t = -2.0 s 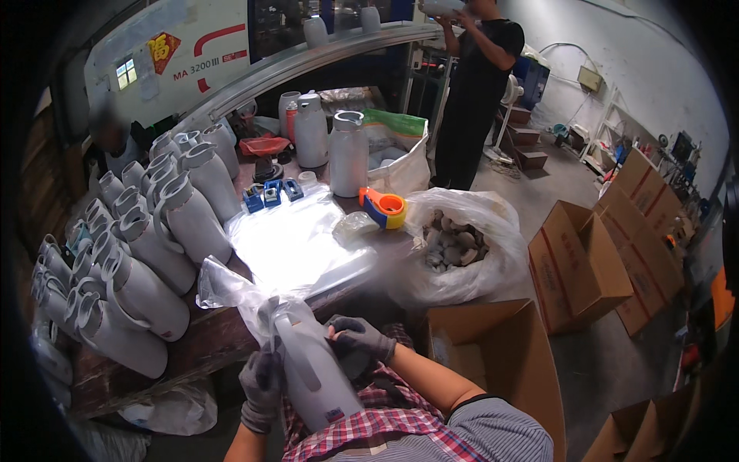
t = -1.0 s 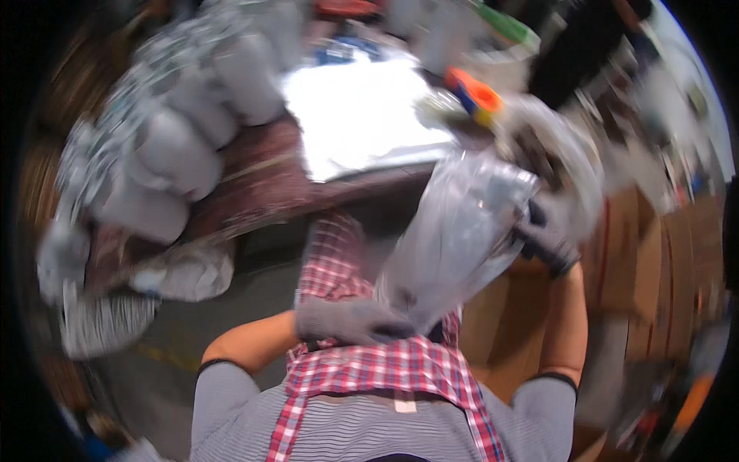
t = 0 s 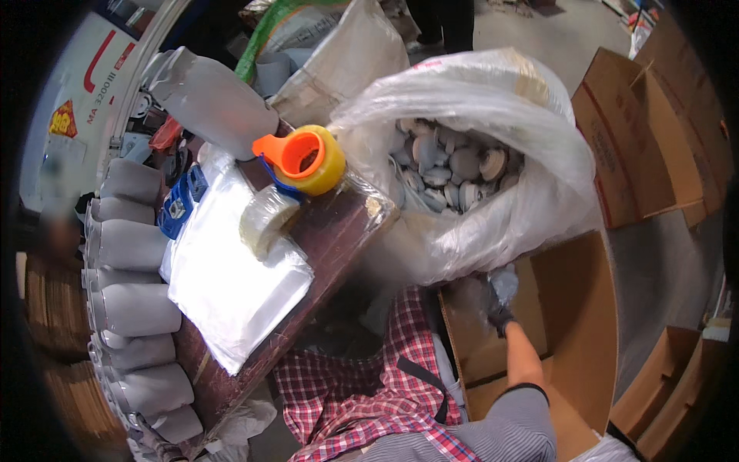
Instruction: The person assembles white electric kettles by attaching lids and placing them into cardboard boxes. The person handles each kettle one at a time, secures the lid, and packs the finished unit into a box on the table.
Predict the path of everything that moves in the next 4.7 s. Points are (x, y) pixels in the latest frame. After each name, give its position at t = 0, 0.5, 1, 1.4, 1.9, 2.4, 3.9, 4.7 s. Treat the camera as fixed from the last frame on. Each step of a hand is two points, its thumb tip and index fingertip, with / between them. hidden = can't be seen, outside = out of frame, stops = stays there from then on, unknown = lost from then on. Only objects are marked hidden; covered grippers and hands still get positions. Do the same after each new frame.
white kettle: (485, 295) (482, 305) (477, 325) (467, 360) hidden hidden hidden hidden
white kettle: (152, 390) (170, 361) (190, 385) (283, 373) (323, 380) (331, 393) (335, 405) (333, 419)
round white kettle lid: hidden hidden hidden (399, 241) (283, 403) (304, 426) (325, 438) (303, 461)
clear plastic bag: (492, 290) (488, 301) (481, 321) (466, 357) hidden hidden hidden hidden
left hand: (125, 413)/(117, 410) (151, 399)/(144, 394) (149, 418)/(147, 410) (229, 435)/(221, 424) (299, 449)/(290, 435) (305, 461)/(295, 438) (310, 447)/(308, 431) (310, 456)/(312, 442)
right hand: (486, 312)/(495, 311) (435, 139)/(461, 131) (433, 146)/(458, 136) (396, 275)/(400, 211) (317, 419)/(273, 372) (341, 440)/(290, 406) outside/(341, 405) (309, 453)/(286, 434)

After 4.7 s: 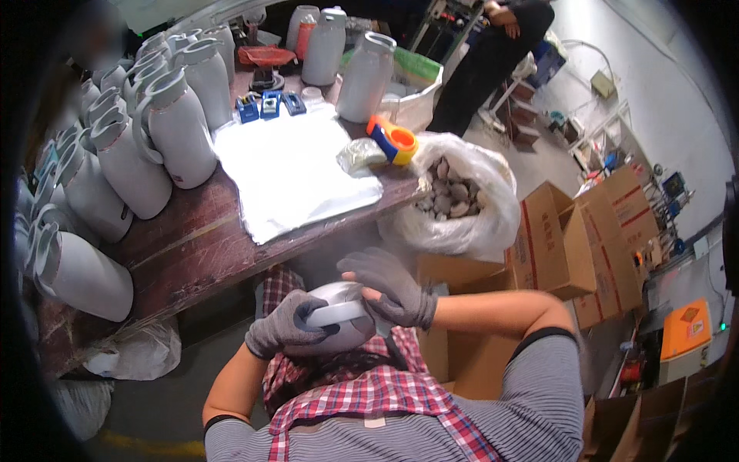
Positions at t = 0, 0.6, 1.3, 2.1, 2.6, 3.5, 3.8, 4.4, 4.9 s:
white kettle: (335, 320) (319, 305) (326, 299) (300, 303) (310, 300) stops
round white kettle lid: (369, 298) (356, 268) (363, 257) (281, 233) (292, 231) stops
clear plastic bag: hidden hidden hidden (289, 177) (272, 190) (278, 187) (291, 212) (295, 224) (298, 238)
left hand: (328, 336)/(331, 322) (313, 307)/(310, 298) (378, 324)/(361, 304) (289, 269)/(277, 252) (267, 176)/(268, 168) (265, 179)/(248, 165) (264, 229)/(257, 223) (263, 237)/(257, 220) (277, 269)/(273, 255)
right hand: (367, 298)/(348, 277) (371, 289)/(358, 241) (370, 272)/(377, 243) (301, 174)/(308, 171) (264, 154)/(265, 162) (278, 168)/(281, 161) (320, 210)/(316, 208) (333, 248)/(329, 243) (344, 266)/(340, 258)

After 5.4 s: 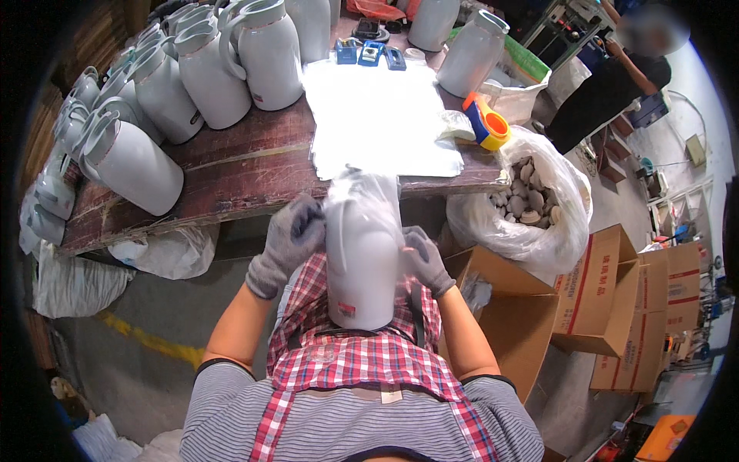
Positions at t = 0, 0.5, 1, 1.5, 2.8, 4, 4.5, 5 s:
white kettle: (363, 256) (386, 252) (514, 307) (491, 312) (516, 292) stops
white kettle: (134, 165) (134, 165) (134, 165) (165, 158) (358, 228) (377, 229) (307, 247) (323, 237)
round white kettle lid: (364, 191) (397, 192) (576, 295) (504, 320) hidden hidden hidden hidden
clear plastic bag: (364, 214) (379, 243) (529, 304) (500, 313) (519, 291) stops
large plastic sack of lids: (525, 200) (525, 200) (525, 200) (525, 200) (525, 200) (525, 200) (529, 212) (529, 225)
left hand: (322, 231)/(324, 225) (404, 349)/(414, 346) (83, 174)/(72, 168) (152, 132)/(136, 121) (280, 189)/(292, 182) (298, 169)/(327, 166) (263, 202)/(259, 200) (272, 203)/(268, 202)
right hand: (402, 249)/(402, 244) (415, 217)/(440, 180) (553, 326)/(555, 321) (493, 322)/(484, 329) (406, 202)/(409, 176) (430, 205)/(427, 197) (460, 229)/(465, 223) (480, 217)/(494, 211)

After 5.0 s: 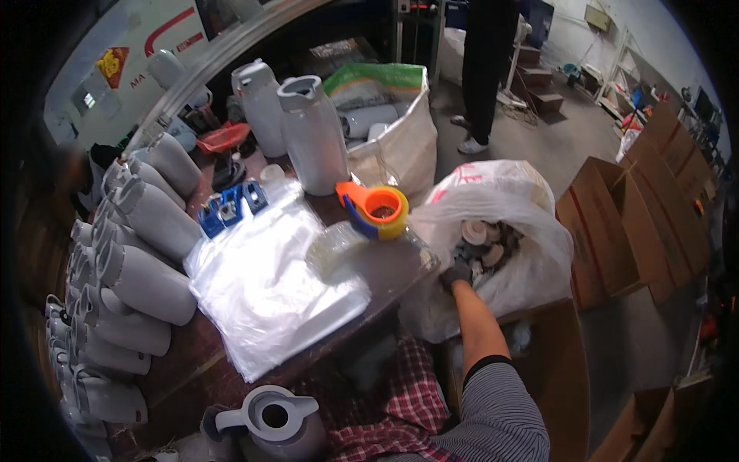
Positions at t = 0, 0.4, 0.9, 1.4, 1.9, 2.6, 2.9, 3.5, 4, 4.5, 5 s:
white kettle: (283, 425) (273, 422) (307, 410) (313, 420) (313, 429) (321, 429) (330, 435) (317, 427) (329, 423) (329, 424) (336, 424)
round white kettle lid: hidden (453, 272) (366, 366) (339, 390) (341, 414) (354, 421) (369, 433) (350, 398) (373, 398) (371, 410) (377, 401)
left hand: (229, 422)/(227, 420) (225, 426)/(220, 416) (290, 427)/(278, 420) (313, 436)/(296, 427) (322, 444)/(305, 432) (322, 443)/(313, 428) (317, 454)/(315, 436) (302, 426)/(297, 417) (329, 437)/(325, 418) (325, 443)/(322, 423) (326, 449)/(325, 433)
right hand: (436, 270)/(447, 253) (458, 254)/(466, 252) (381, 335)/(370, 328) (340, 381)/(327, 355) (354, 421)/(329, 390) (388, 449)/(333, 408) (405, 449)/(345, 441) (384, 419)/(341, 371) (391, 425)/(361, 372) (398, 433)/(355, 377) (402, 405)/(364, 426)

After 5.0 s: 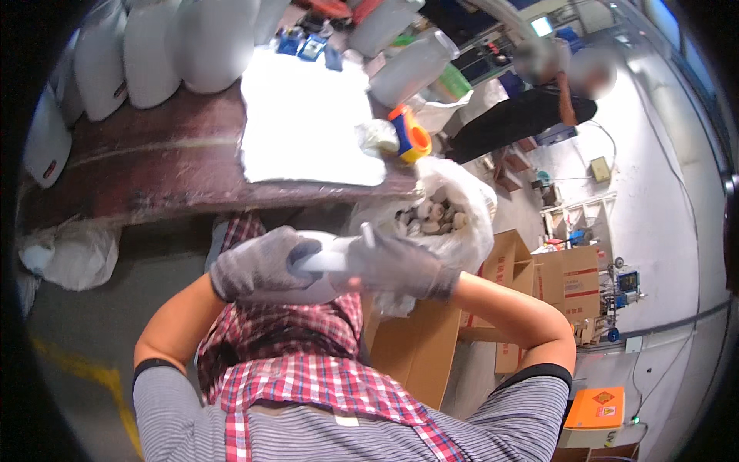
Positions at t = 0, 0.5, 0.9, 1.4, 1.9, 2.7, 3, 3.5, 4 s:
white kettle: (303, 268) (294, 258) (302, 260) (291, 258) (308, 283) (289, 260) (293, 262) (289, 266) (299, 269)
round white kettle lid: (364, 256) (345, 239) (357, 242) (354, 241) (368, 274) (363, 251) (354, 259) (342, 262) (344, 250)
left hand: (309, 280)/(312, 262) (296, 259)/(295, 243) (306, 265)/(309, 239) (297, 266)/(304, 241) (309, 290)/(323, 267) (324, 291)/(321, 265) (300, 295)/(311, 267) (300, 287)/(297, 270) (299, 276)/(297, 262)
right hand: (375, 273)/(343, 275) (364, 274)/(358, 212) (391, 267)/(384, 223) (381, 276)/(371, 219) (399, 225)/(391, 197) (358, 227)/(356, 210) (346, 267)/(341, 229) (357, 222)/(362, 192) (372, 289)/(349, 286)

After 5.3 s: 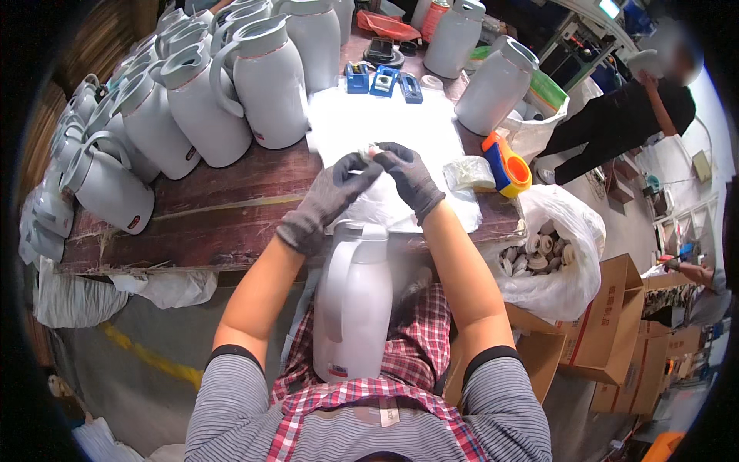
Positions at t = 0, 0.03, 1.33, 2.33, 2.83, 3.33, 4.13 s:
white kettle: (352, 306) (352, 306) (371, 313) (410, 298) (414, 307) (522, 368) (456, 384)
round white kettle lid: (361, 232) (361, 232) (374, 237) (419, 243) (440, 250) (559, 376) (469, 392)
clear plastic bag: (372, 191) (370, 190) (357, 202) (404, 265) (416, 283) (531, 365) (462, 387)
left hand: (374, 176)/(376, 178) (372, 172)/(373, 173) (332, 261)/(331, 264) (378, 359)/(392, 350) (369, 387)/(384, 371) (454, 355)/(484, 347) (382, 302)/(386, 299)
right hand: (373, 150)/(369, 153) (374, 149)/(370, 152) (399, 256)/(393, 251) (435, 266)/(432, 258) (458, 267)/(460, 260) (538, 403)/(535, 404) (452, 385)/(449, 391)

